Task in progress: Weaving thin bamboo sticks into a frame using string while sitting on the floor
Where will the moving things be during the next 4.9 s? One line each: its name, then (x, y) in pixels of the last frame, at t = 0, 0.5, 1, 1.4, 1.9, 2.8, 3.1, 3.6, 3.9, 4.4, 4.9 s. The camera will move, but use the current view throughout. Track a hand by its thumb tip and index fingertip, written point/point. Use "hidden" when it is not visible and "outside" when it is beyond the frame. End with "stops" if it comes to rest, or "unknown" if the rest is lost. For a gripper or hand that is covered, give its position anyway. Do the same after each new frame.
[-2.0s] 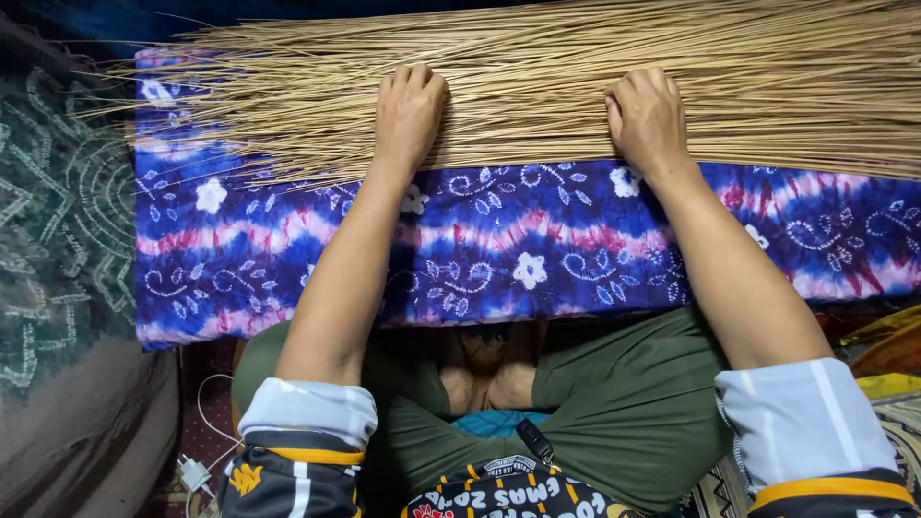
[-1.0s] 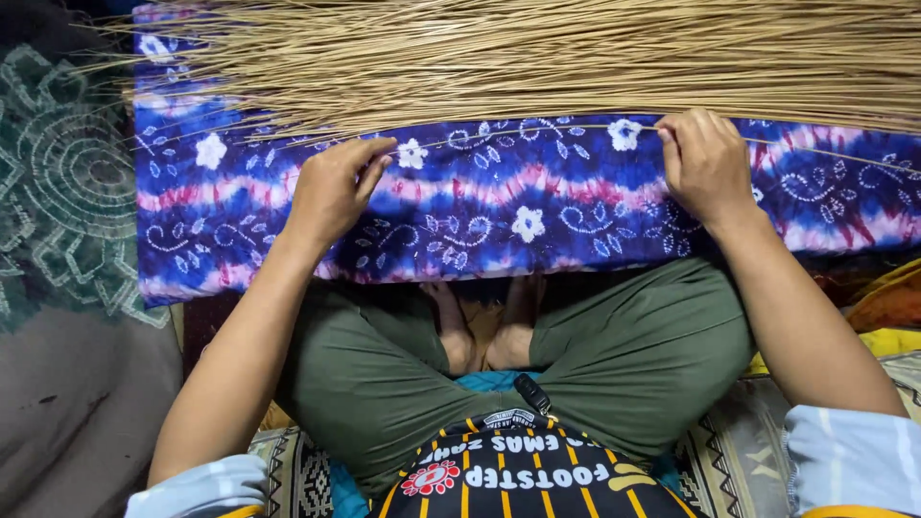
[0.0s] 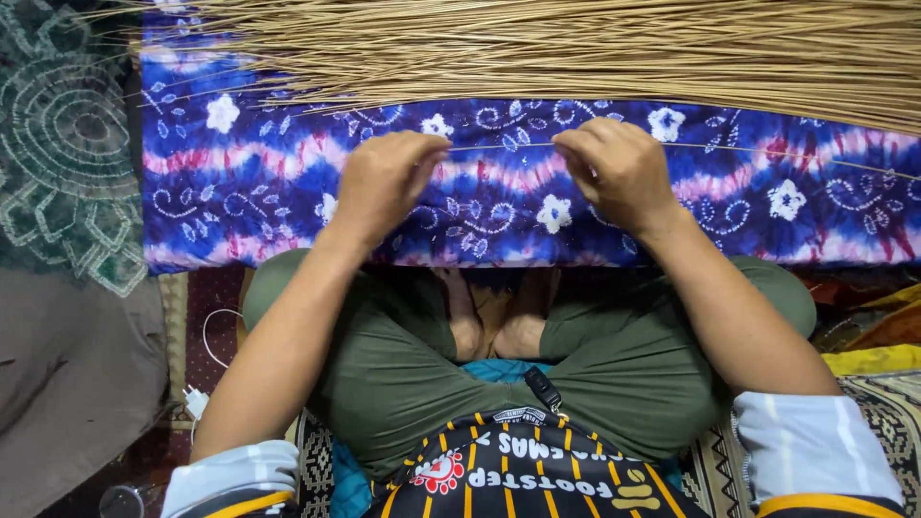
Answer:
thin bamboo stick: (604, 142) (599, 153) (584, 155) (591, 140) (593, 127) (594, 109) (587, 107) (581, 122) (560, 155) stops
left hand: (442, 154)/(448, 148) (470, 164)/(477, 161) (471, 155)/(471, 151) (426, 129)/(426, 126) (419, 132)/(417, 126) (422, 136)/(425, 129) (394, 120)/(399, 113) (431, 130)/(420, 104) (492, 159)/(497, 146) (493, 156)/(499, 152) (482, 159)/(489, 155)
right hand: (564, 146)/(559, 141) (526, 154)/(521, 156) (524, 148)/(519, 145) (551, 133)/(544, 127) (578, 124)/(577, 115) (604, 118)/(603, 116) (617, 118)/(619, 114) (600, 122)/(601, 123) (559, 153)/(557, 151) (557, 155)/(552, 154) (565, 158)/(563, 155)

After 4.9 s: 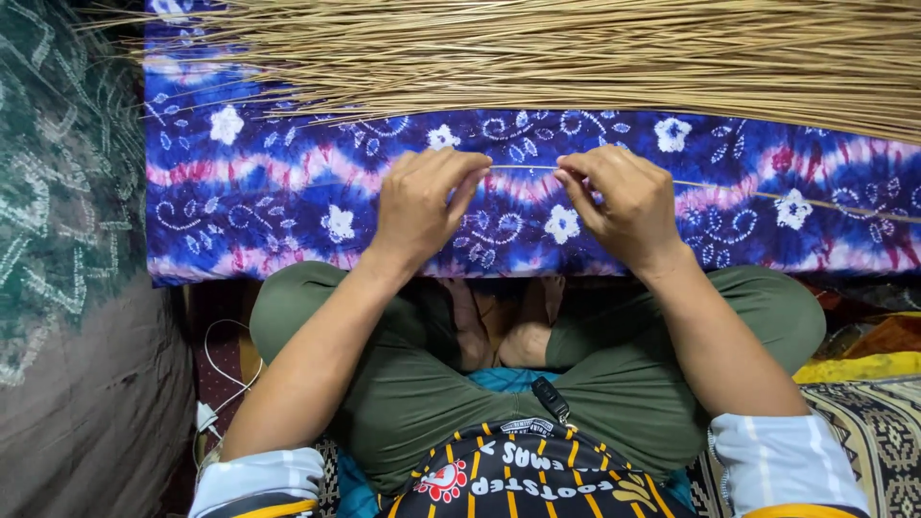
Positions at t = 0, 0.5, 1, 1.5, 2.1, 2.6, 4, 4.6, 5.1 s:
thin bamboo stick: (561, 168) (560, 160) (560, 154) (572, 158) (557, 160) (562, 158) (520, 184) (511, 171) (510, 161)
left hand: (482, 169)/(489, 164) (472, 162)/(479, 157) (480, 161)/(489, 151) (469, 160)/(477, 155) (450, 157)/(457, 154) (454, 159)/(459, 155) (501, 187)/(507, 181) (483, 173)/(487, 170) (454, 162)/(457, 163)
right hand: (564, 167)/(563, 164) (569, 159)/(565, 156) (569, 149)/(566, 149) (577, 157)/(577, 154) (585, 159)/(580, 155) (583, 158)/(581, 156) (547, 185)/(541, 182) (564, 176)/(558, 169) (599, 166)/(593, 161)

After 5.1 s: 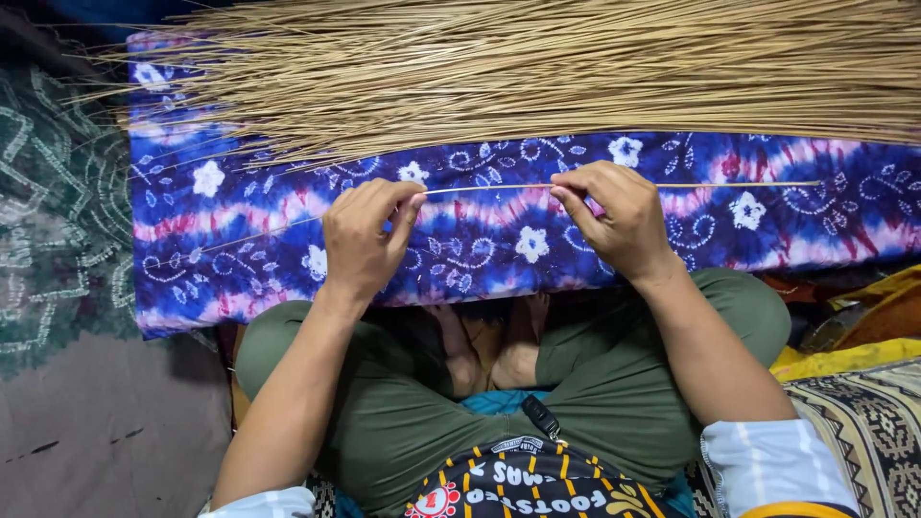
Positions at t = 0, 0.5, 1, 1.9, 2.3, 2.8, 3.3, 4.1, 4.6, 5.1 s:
thin bamboo stick: (475, 189) (480, 199) (443, 215) (437, 219) (441, 216) (418, 229) (414, 222) (393, 225) (375, 234) (358, 227)
left hand: (422, 193)/(425, 195) (447, 207)/(452, 192) (476, 211)/(478, 202) (481, 209)/(485, 202) (477, 211)/(477, 203) (485, 214)/(489, 206) (487, 214)/(489, 200) (474, 214)/(478, 208) (487, 214)/(491, 208) (466, 211)/(471, 204)
right hand: (559, 185)/(554, 181) (549, 194)/(544, 190) (525, 205)/(521, 204) (516, 206)/(511, 205) (520, 207)/(518, 204) (516, 211)/(509, 211) (513, 211)/(511, 208) (520, 213)/(520, 202) (519, 215)/(512, 213) (522, 212)/(524, 204)

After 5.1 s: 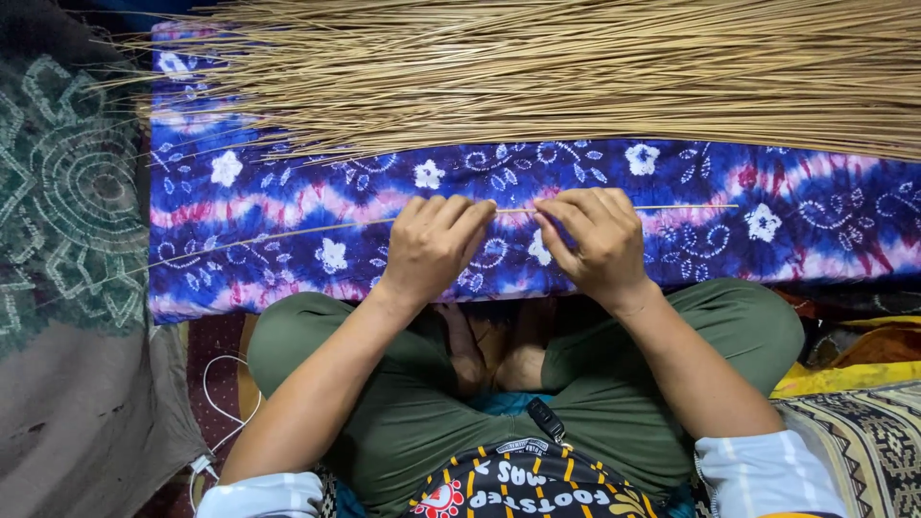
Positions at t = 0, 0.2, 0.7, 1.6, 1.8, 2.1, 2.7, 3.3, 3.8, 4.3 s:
thin bamboo stick: (374, 222) (363, 222) (352, 231) (327, 231) (315, 227) (305, 249) (288, 239) (281, 255) (281, 267) (284, 272)
left hand: (481, 210)/(487, 203) (501, 211)/(508, 203) (500, 211)/(502, 207) (486, 207)/(491, 199) (494, 208)/(499, 196) (498, 207)/(504, 200) (503, 210)/(510, 202) (494, 206)/(498, 201) (494, 205)/(498, 199) (503, 213)/(503, 203)

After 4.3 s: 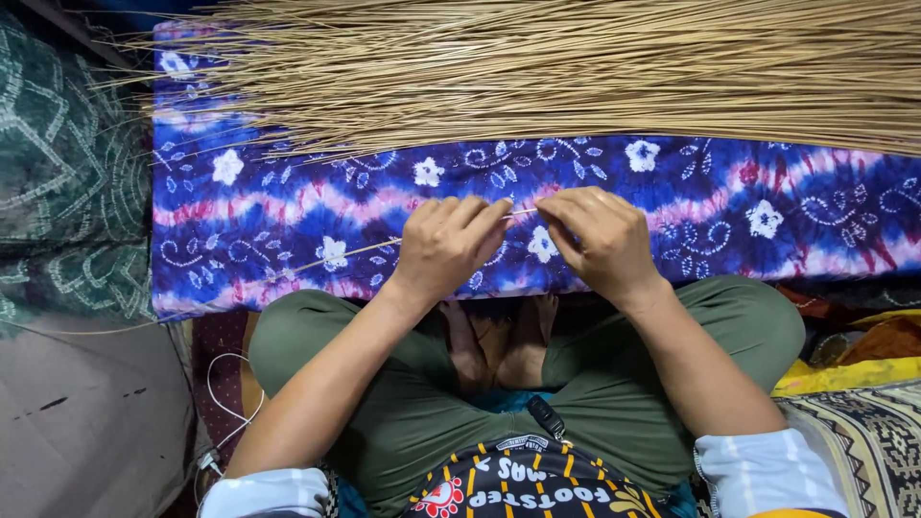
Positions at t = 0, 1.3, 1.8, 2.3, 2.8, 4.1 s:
thin bamboo stick: (285, 272) (313, 232) (370, 177) (396, 150) (408, 141) (411, 140)
left hand: (502, 213)/(502, 203) (445, 210)/(446, 215) (365, 187)/(360, 178) (366, 166)/(365, 159) (280, 173)/(282, 156) (259, 186)/(268, 168)
right hand: (551, 211)/(541, 205) (689, 190)/(669, 190) (777, 176)/(759, 178) (731, 163)/(733, 156) (788, 165)/(776, 142) (774, 160)/(778, 143)

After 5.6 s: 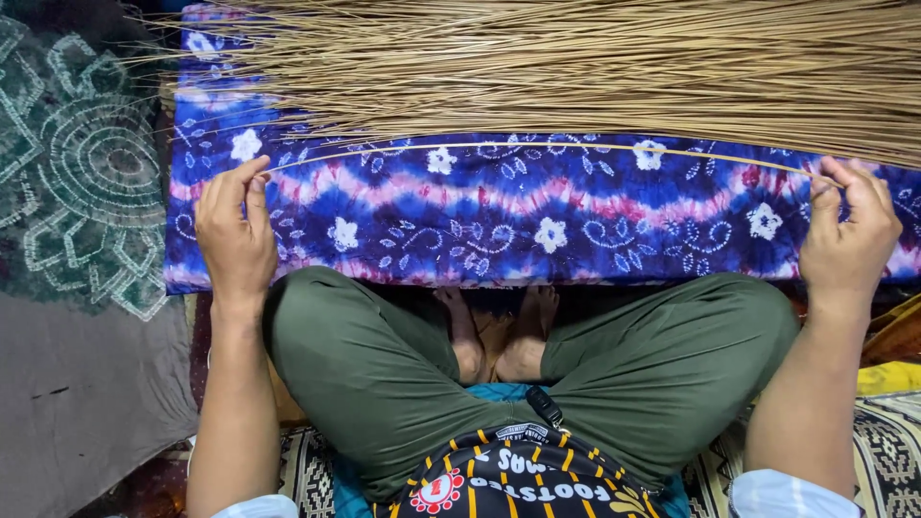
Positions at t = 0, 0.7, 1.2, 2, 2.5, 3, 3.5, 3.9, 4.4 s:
thin bamboo stick: (458, 145) (450, 127) (454, 130) (451, 129) (464, 151) (454, 145) (456, 146) (445, 186) (445, 197)
left hand: (262, 180)/(265, 161) (291, 179)/(297, 153) (286, 181)/(291, 157) (281, 197)/(296, 158) (272, 203)/(290, 167) (276, 199)/(290, 165) (277, 195)/(290, 165) (286, 203)/(302, 182) (317, 220)/(337, 200)
right hand: (820, 181)/(826, 164) (816, 184)/(819, 161) (826, 185)/(828, 163) (828, 184)/(832, 164) (836, 190)/(836, 162) (820, 188)/(824, 164) (822, 190)/(827, 167) (810, 201)/(807, 185) (776, 212)/(771, 203)

